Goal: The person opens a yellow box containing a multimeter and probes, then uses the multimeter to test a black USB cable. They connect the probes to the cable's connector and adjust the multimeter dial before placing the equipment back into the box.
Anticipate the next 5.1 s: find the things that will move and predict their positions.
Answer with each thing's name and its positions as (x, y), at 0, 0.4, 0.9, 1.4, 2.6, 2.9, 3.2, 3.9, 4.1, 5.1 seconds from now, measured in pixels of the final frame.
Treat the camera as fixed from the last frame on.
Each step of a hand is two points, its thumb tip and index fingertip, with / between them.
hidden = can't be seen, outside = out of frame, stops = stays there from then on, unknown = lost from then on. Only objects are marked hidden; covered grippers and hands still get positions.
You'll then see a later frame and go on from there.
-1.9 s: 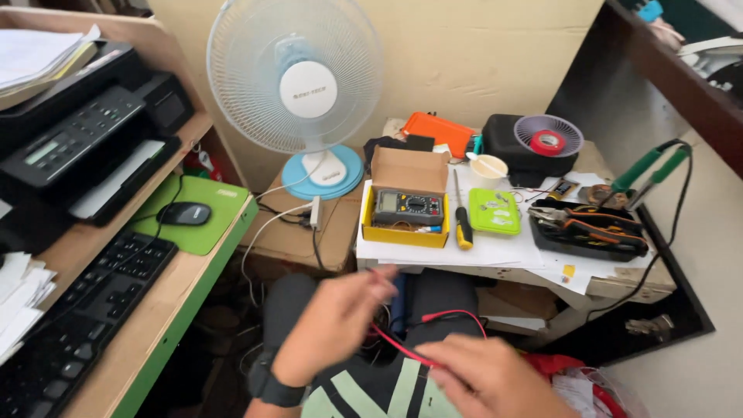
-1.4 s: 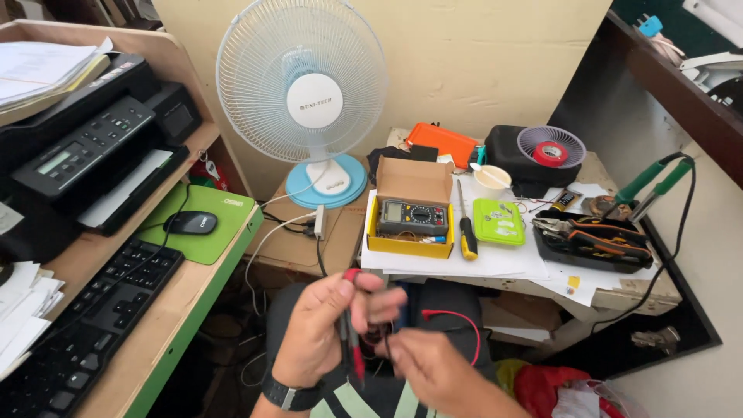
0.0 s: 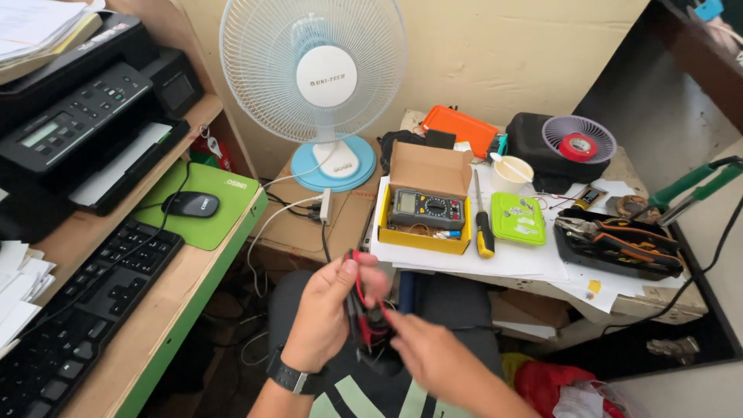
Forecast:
red and black probe leads: (366, 308) (410, 317) (418, 306) (444, 200) (433, 229) (441, 231) (440, 231) (438, 232) (436, 232) (435, 238)
left hand: (354, 260)/(379, 270) (405, 287)/(412, 334) (416, 263)/(414, 330) (456, 164)/(451, 178) (412, 225)/(424, 218) (413, 225)/(427, 224) (410, 225)/(428, 220) (429, 226)/(430, 228) (427, 229)/(426, 231) (428, 245)/(427, 226)
right hand: (393, 344)/(381, 311) (415, 322)/(411, 309) (419, 315)/(416, 283) (446, 199)/(452, 187) (451, 225)/(449, 222) (453, 262)/(455, 210) (468, 249)/(460, 225) (450, 232)/(441, 227) (449, 230)/(441, 231) (438, 258)/(435, 219)

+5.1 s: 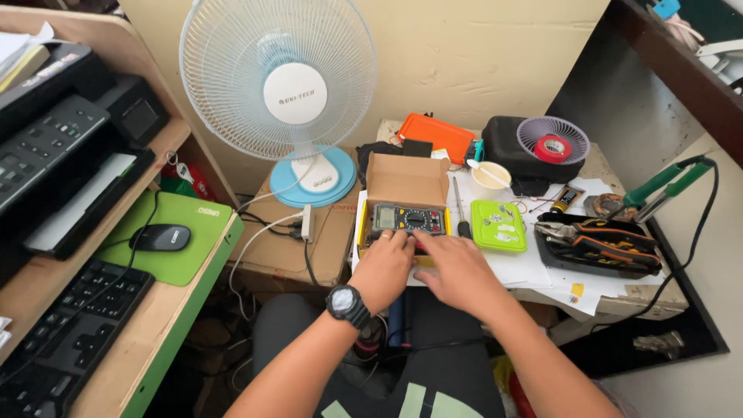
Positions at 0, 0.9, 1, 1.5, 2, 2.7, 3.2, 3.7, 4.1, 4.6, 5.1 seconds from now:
yellow multimeter box: (405, 225) (407, 225) (404, 229) (404, 230) (401, 236) (405, 242) (404, 241) stops
left hand: (412, 261)/(410, 242) (414, 264)/(410, 242) (412, 262)/(409, 242) (412, 262)/(410, 243) (387, 288)/(395, 277) (373, 260)/(362, 246) (371, 265)/(364, 228) (368, 261)/(368, 240) (365, 292)/(348, 268) (372, 315)/(367, 304) (376, 322)/(374, 311)
right hand: (422, 275)/(416, 235) (441, 233)/(448, 196) (449, 238)/(445, 202) (454, 249)/(442, 204) (425, 273)/(447, 234) (440, 281)/(456, 252) (441, 280)/(450, 242) (442, 271)/(445, 250) (449, 286)/(455, 261) (449, 291)/(455, 266) (472, 236)/(486, 223)

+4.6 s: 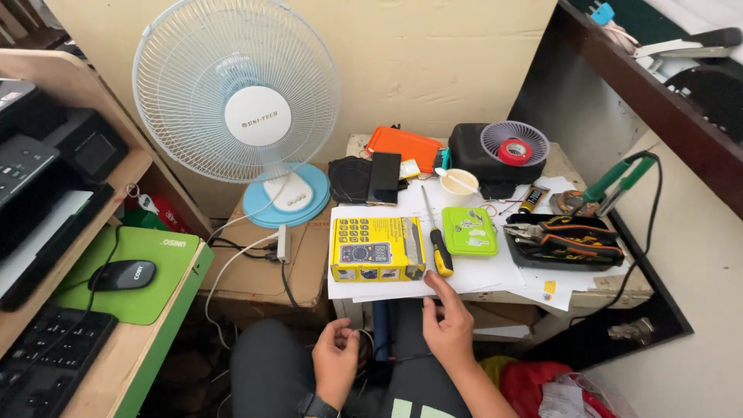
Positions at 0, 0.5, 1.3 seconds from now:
lime green plastic case: (469, 231) (467, 231) (448, 220)
right hand: (427, 301)/(430, 275) (445, 244)/(458, 229) (439, 242)/(448, 210)

